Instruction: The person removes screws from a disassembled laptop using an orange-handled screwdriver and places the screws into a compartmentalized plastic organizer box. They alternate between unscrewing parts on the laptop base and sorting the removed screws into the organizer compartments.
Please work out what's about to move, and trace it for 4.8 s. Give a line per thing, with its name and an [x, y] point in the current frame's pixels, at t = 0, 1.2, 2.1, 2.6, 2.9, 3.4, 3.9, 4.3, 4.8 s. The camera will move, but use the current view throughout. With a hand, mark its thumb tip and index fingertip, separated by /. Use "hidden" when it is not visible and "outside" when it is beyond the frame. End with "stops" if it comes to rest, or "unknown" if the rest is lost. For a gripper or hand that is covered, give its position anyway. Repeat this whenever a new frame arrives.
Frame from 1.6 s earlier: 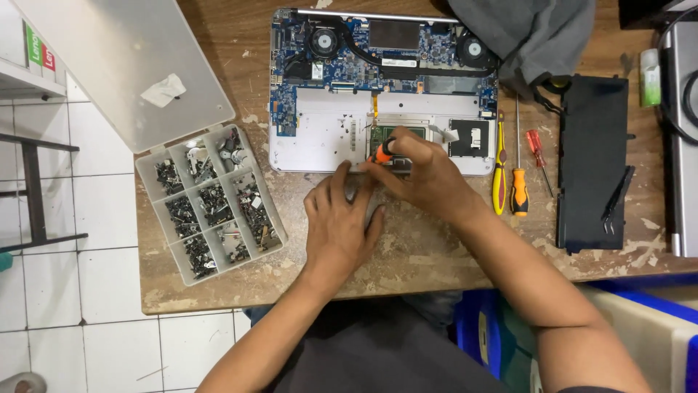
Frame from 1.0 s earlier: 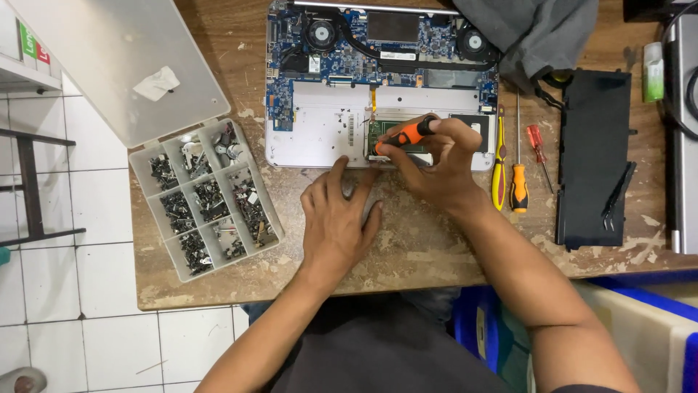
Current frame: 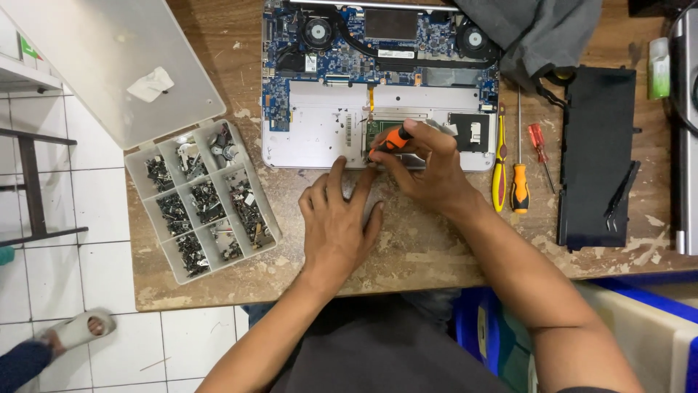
orange-handled precision screwdriver: [393, 141] [375, 154] [377, 146] [375, 148] [370, 158] [380, 153] [406, 137] [401, 140] [397, 141]
left hand: [379, 206]/[372, 169] [377, 164]/[400, 139] [397, 158]/[404, 88] [380, 177]/[401, 96] [348, 125]/[385, 91] [360, 152]/[369, 149] [356, 159]/[363, 154] [354, 156]/[362, 155] [362, 158]/[366, 154]
right hand: [377, 153]/[408, 117] [376, 166]/[377, 146] [379, 165]/[387, 141] [370, 168]/[373, 136] [365, 169]/[378, 158] [370, 167]/[390, 142] [389, 155]/[439, 111] [384, 155]/[426, 114] [380, 158]/[419, 118]

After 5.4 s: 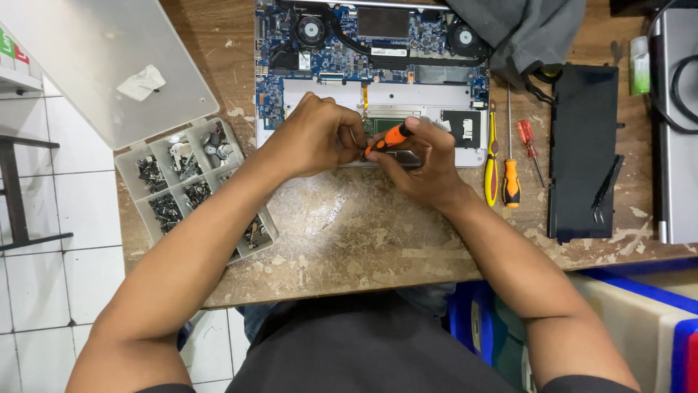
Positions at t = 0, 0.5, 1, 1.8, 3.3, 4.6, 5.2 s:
orange-handled precision screwdriver: [390, 138] [390, 139] [389, 139] [381, 140] [380, 144] [373, 147] [378, 151]
left hand: [358, 157]/[361, 154] [351, 154]/[355, 151] [352, 154]/[353, 151] [378, 150]/[389, 138] [386, 158]/[405, 116] [396, 160]/[410, 112] [385, 169]/[416, 120]
right hand: [375, 153]/[410, 116] [375, 154]/[411, 116] [373, 155]/[408, 118] [368, 154]/[387, 127] [352, 160]/[374, 129] [370, 166]/[379, 143] [368, 169]/[376, 143]

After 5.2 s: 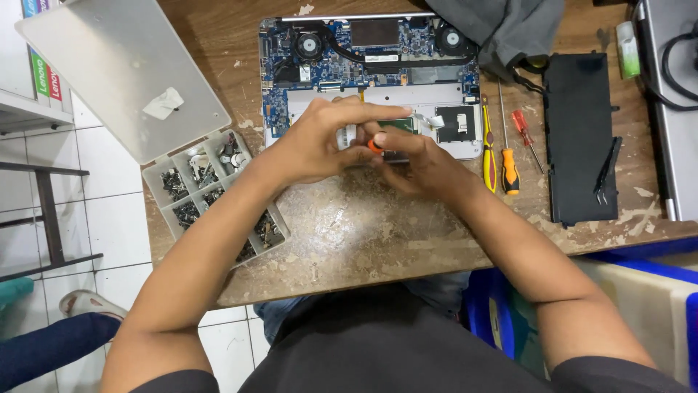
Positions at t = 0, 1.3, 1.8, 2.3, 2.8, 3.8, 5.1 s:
orange-handled precision screwdriver: [375, 145] [370, 141] [372, 143] [375, 137] [401, 125] stops
left hand: [382, 160]/[405, 112] [350, 145]/[370, 121] [355, 154]/[369, 130] [354, 151]/[365, 130] stops
right hand: [368, 164]/[371, 137] [358, 157]/[373, 130] [364, 160]/[376, 132] [366, 156]/[384, 122] [382, 143]/[418, 100] [383, 144]/[416, 102] [384, 144]/[421, 93]

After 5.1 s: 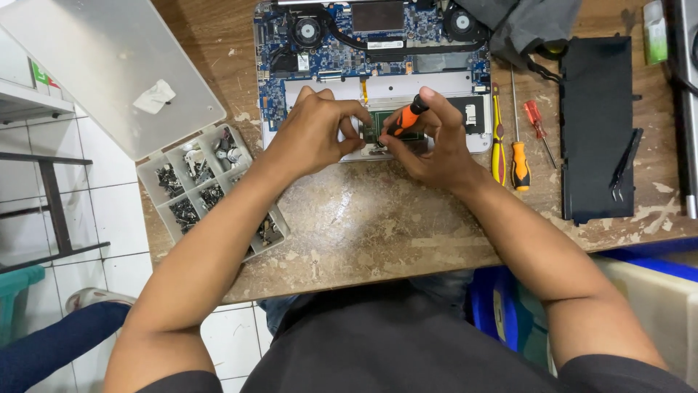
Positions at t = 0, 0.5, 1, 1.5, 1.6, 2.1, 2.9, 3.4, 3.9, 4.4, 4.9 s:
orange-handled precision screwdriver: [405, 119] [406, 124] [405, 123] [403, 127] [402, 127] [402, 128] [386, 135] [373, 151] [382, 138] [374, 142] [366, 147]
right hand: [386, 139]/[427, 85] [384, 140]/[414, 90] [382, 141]/[411, 94] [378, 145]/[404, 99] [377, 146]/[403, 100] [375, 146]/[407, 99] [365, 147]/[385, 109] [364, 161]/[367, 136] [367, 156]/[376, 117] [353, 159]/[353, 135] [360, 160]/[362, 129]

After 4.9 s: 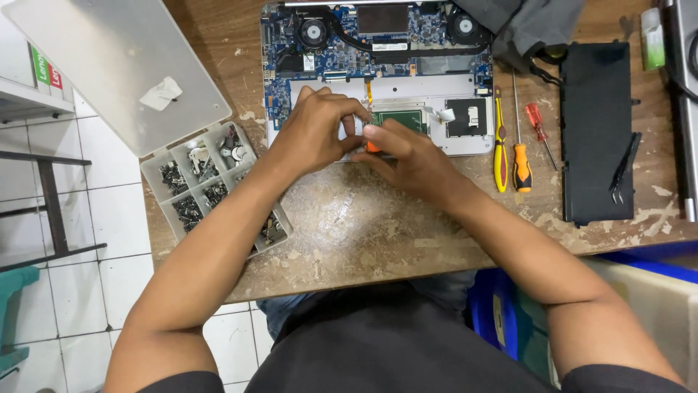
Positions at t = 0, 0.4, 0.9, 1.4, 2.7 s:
orange-handled precision screwdriver: [371, 146] [369, 148] [408, 123] [407, 128] [414, 130]
right hand: [364, 160]/[367, 127] [360, 160]/[359, 129] [385, 138]/[430, 89] [383, 147]/[420, 98] [388, 149]/[427, 104]

